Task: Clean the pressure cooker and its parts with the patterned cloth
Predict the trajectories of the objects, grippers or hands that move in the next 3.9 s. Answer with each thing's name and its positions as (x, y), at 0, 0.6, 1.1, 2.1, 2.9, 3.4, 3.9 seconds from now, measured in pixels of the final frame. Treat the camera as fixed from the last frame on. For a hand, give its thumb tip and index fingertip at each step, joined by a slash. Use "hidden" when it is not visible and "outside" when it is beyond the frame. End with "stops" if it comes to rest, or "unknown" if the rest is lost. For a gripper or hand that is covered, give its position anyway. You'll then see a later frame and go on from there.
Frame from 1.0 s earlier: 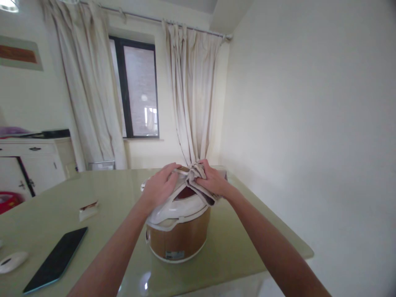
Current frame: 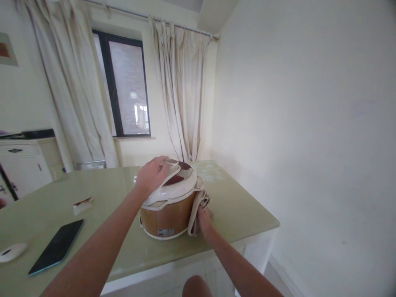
beige patterned cloth: (198, 212) (181, 210) (192, 172) (191, 174) (191, 175) (192, 187) (197, 177)
right hand: (196, 203)/(194, 192) (172, 224)/(174, 198) (185, 166)/(185, 163) (180, 167)/(181, 164) (182, 168)/(181, 164) (185, 181)/(183, 170) (193, 167)/(190, 168)

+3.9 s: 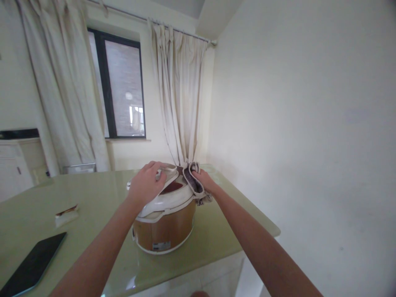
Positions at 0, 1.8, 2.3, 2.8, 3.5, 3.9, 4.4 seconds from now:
beige patterned cloth: (196, 183) (189, 194) (190, 193) (191, 186) (192, 189) (191, 180) (192, 184)
right hand: (191, 173)/(188, 174) (174, 185)/(178, 178) (175, 184)/(179, 177) (182, 176)/(180, 174) (181, 181)/(178, 172) (183, 170)/(180, 169) (180, 176)/(177, 170)

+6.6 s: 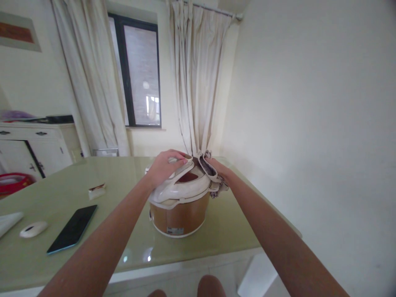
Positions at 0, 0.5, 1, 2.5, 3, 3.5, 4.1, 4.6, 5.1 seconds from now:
beige patterned cloth: (212, 173) (209, 179) (216, 182) (206, 173) (204, 195) (201, 223) (196, 204) (199, 218) (202, 231)
left hand: (188, 160)/(187, 162) (190, 161)/(185, 166) (190, 158)/(184, 166) (187, 160)/(184, 155) stops
right hand: (202, 161)/(200, 163) (198, 166)/(196, 162) (209, 173)/(207, 169) (193, 164)/(191, 160) unknown

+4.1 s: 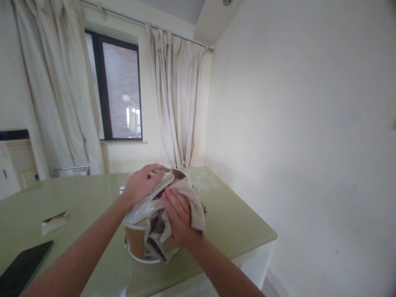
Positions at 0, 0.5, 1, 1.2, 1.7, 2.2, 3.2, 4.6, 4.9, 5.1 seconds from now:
gold and white pressure cooker: (156, 216) (158, 218) (158, 216) (158, 215) (155, 216) (156, 217) (141, 230) (173, 207) (179, 205) (181, 206)
beige patterned cloth: (175, 219) (179, 234) (183, 248) (176, 234) (190, 213) (194, 206) (135, 204) (155, 218) (147, 195) (158, 188)
left hand: (162, 171)/(163, 167) (164, 174)/(166, 169) (173, 177)/(164, 167) (172, 176)/(160, 166) (167, 180)/(162, 167) (149, 185)/(132, 173) (89, 194)/(97, 192) (147, 207)/(148, 200) (153, 185)/(153, 180) (160, 178)/(163, 171)

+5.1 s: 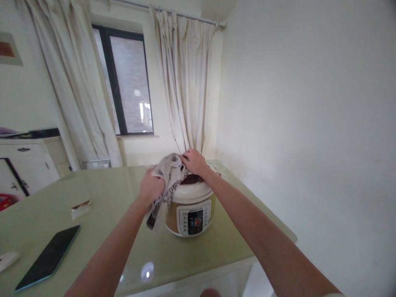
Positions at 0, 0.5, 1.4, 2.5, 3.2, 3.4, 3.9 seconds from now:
beige patterned cloth: (166, 184) (180, 193) (165, 190) (187, 196) (161, 181) (159, 190) (167, 224)
left hand: (167, 173)/(171, 166) (191, 196)/(182, 177) (175, 165)/(168, 168) (199, 180)/(189, 179) (168, 162)/(164, 168) (161, 169)/(157, 176) (159, 211)/(160, 200)
right hand: (178, 155)/(182, 161) (182, 152)/(179, 159) (185, 153)/(181, 160) (184, 157)/(181, 158) stops

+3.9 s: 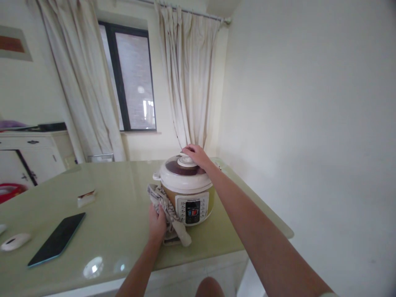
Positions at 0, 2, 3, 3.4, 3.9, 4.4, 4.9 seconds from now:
gold and white pressure cooker: (187, 191) (185, 200) stops
beige patterned cloth: (167, 214) hidden (161, 187) (182, 197) (153, 184) (174, 192) (164, 182)
right hand: (182, 149)/(182, 152) (176, 157)/(174, 157) (179, 154)/(177, 156) (180, 149)/(177, 156) (179, 150)/(176, 156) (180, 147)/(177, 152) (184, 144)/(179, 153)

